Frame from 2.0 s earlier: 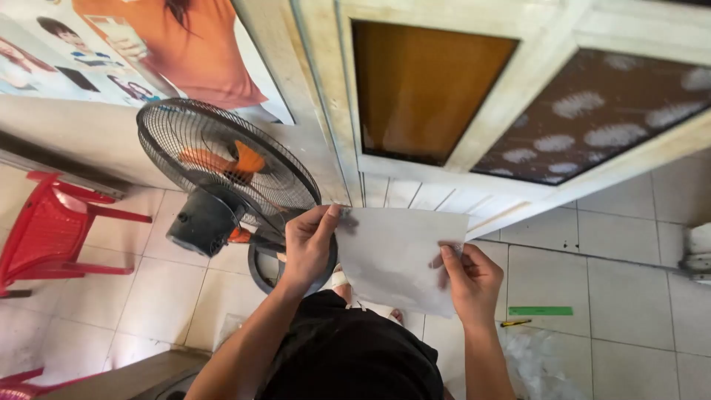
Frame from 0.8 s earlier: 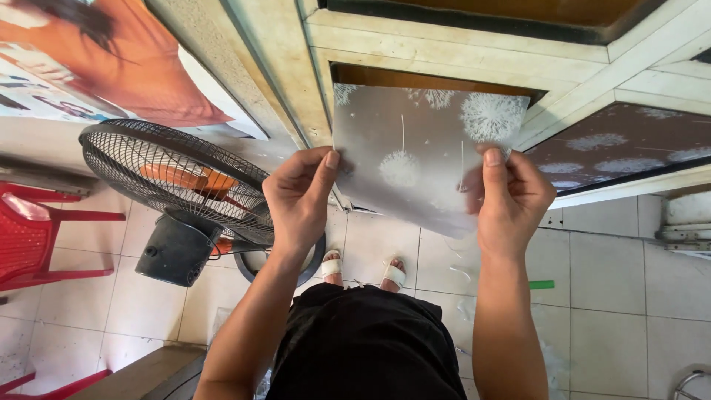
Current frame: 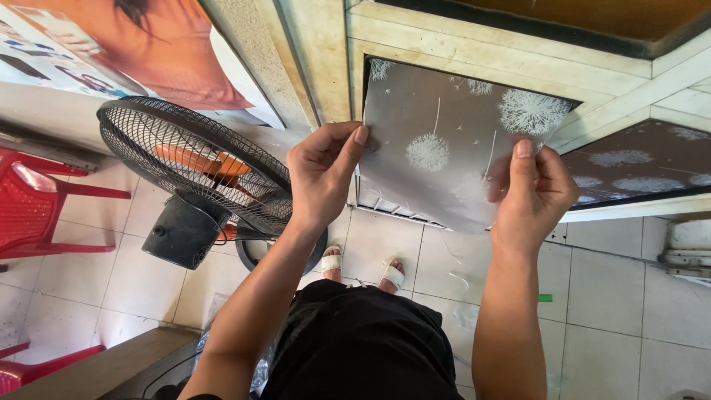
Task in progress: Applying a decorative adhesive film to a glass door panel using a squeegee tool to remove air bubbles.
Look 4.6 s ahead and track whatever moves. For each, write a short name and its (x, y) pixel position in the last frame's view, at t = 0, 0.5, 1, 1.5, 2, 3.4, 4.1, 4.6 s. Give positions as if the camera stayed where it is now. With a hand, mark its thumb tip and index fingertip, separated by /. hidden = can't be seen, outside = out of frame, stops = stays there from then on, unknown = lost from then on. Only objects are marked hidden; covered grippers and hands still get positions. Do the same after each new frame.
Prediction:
left hand: (364, 130)/(371, 130) (361, 130)/(371, 131) (361, 127)/(369, 130) (367, 106)/(368, 92) (372, 87)/(374, 77) (369, 72)/(368, 76) (385, 71)/(361, 76) (399, 83)/(389, 80)
right hand: (523, 148)/(507, 146) (525, 139)/(511, 174) (524, 141)/(507, 170) (523, 142)/(509, 170) (522, 140)/(511, 177) (524, 138)/(515, 177) (523, 133)/(507, 168) (530, 131)/(512, 170)

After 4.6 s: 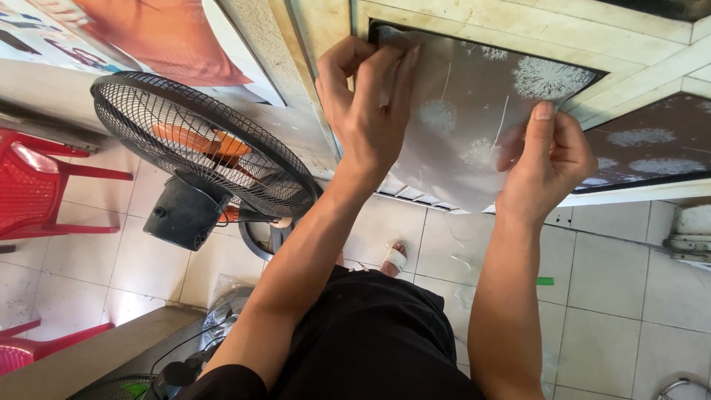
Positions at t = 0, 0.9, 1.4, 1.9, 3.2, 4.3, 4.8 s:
frosted dandelion-pattern film: (469, 113) (469, 112) (470, 111) (470, 105) (467, 103) (475, 103) (445, 105)
left hand: (406, 50)/(394, 46) (386, 49)/(386, 30) (394, 43)/(387, 24) (404, 46)/(410, 32) (358, 84)/(405, 43) (458, 114)/(438, 51) (370, 168)/(361, 143)
right hand: (547, 104)/(523, 147) (542, 104)/(517, 135) (542, 104)/(518, 132) (538, 104)/(515, 127) (461, 126)/(465, 133) (482, 131)/(482, 127) (481, 123)/(485, 114)

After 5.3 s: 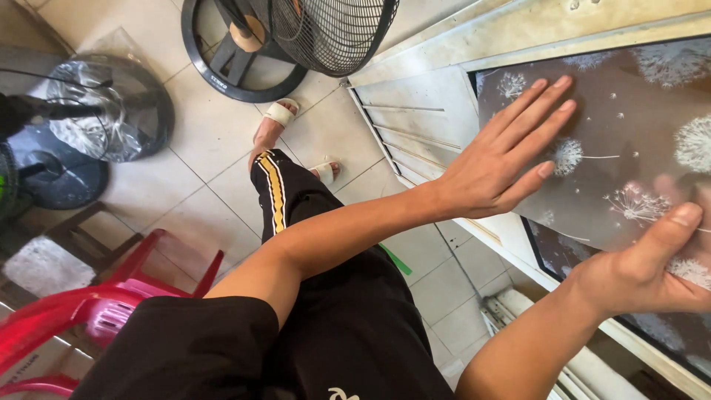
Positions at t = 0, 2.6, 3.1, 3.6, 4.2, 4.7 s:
frosted dandelion-pattern film: (617, 150) (600, 140) (603, 138) (627, 143) (683, 146) (706, 164)
left hand: (550, 167)/(569, 106) (531, 134)/(523, 83) (510, 129)/(497, 84) (527, 151)/(515, 104) (621, 175)/(642, 121) outside

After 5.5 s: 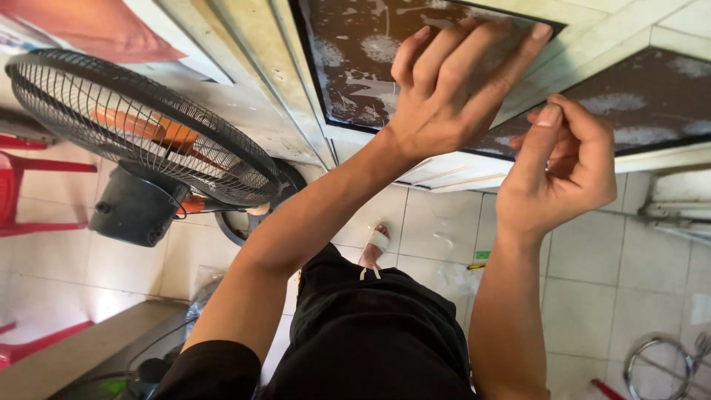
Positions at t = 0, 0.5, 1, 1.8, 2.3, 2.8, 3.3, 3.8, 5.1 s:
left hand: (537, 98)/(539, 30) (465, 112)/(495, 76) (413, 143)/(437, 117) (380, 147)/(402, 131) (351, 128)/(374, 116) (339, 78)/(367, 50) (337, 122)/(359, 120) (330, 107)/(353, 99) (256, 222)/(273, 217)
right hand: (553, 110)/(551, 101) (513, 137)/(509, 130) (489, 165)/(486, 158) (450, 188)/(450, 183) (399, 131)/(396, 116) (480, 95)/(483, 54) (414, 121)/(403, 123) (435, 112)/(396, 94) (409, 104)/(357, 104)

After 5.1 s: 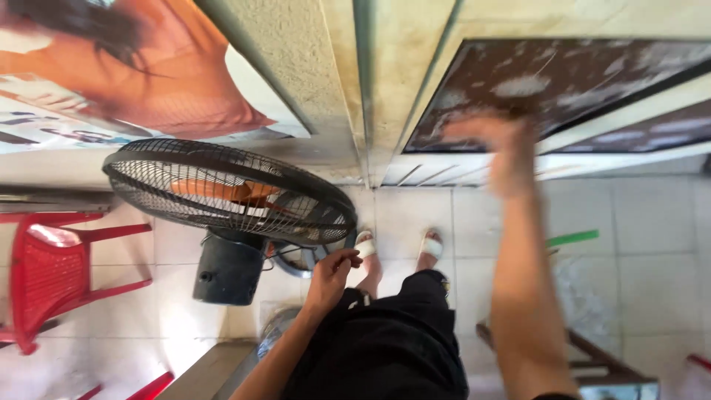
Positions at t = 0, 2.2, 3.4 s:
pink and white squeegee: hidden (541, 349) (526, 98)
left hand: (347, 261)/(359, 252) (363, 336)/(364, 325) (360, 260)/(364, 250)
right hand: (534, 124)/(448, 129) (536, 325)/(536, 330) (513, 110)/(516, 116)

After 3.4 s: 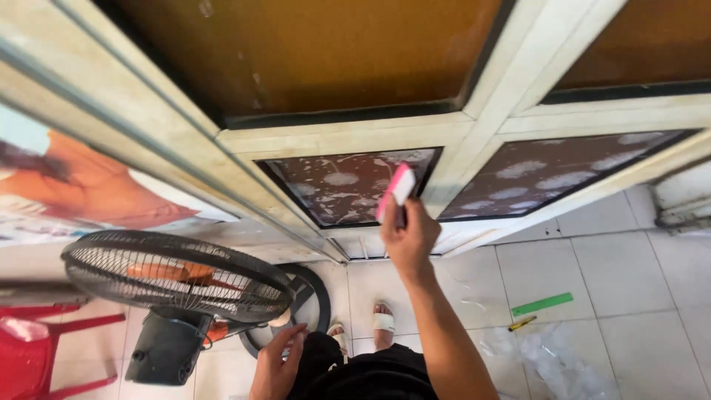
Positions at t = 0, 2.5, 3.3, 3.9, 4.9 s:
pink and white squeegee: (397, 192) (347, 165) (315, 183) (312, 191) (316, 193)
right hand: (388, 202)/(394, 206) (352, 195)/(367, 196) (312, 193)/(334, 204) (310, 195)/(330, 207) (315, 201)/(334, 215)

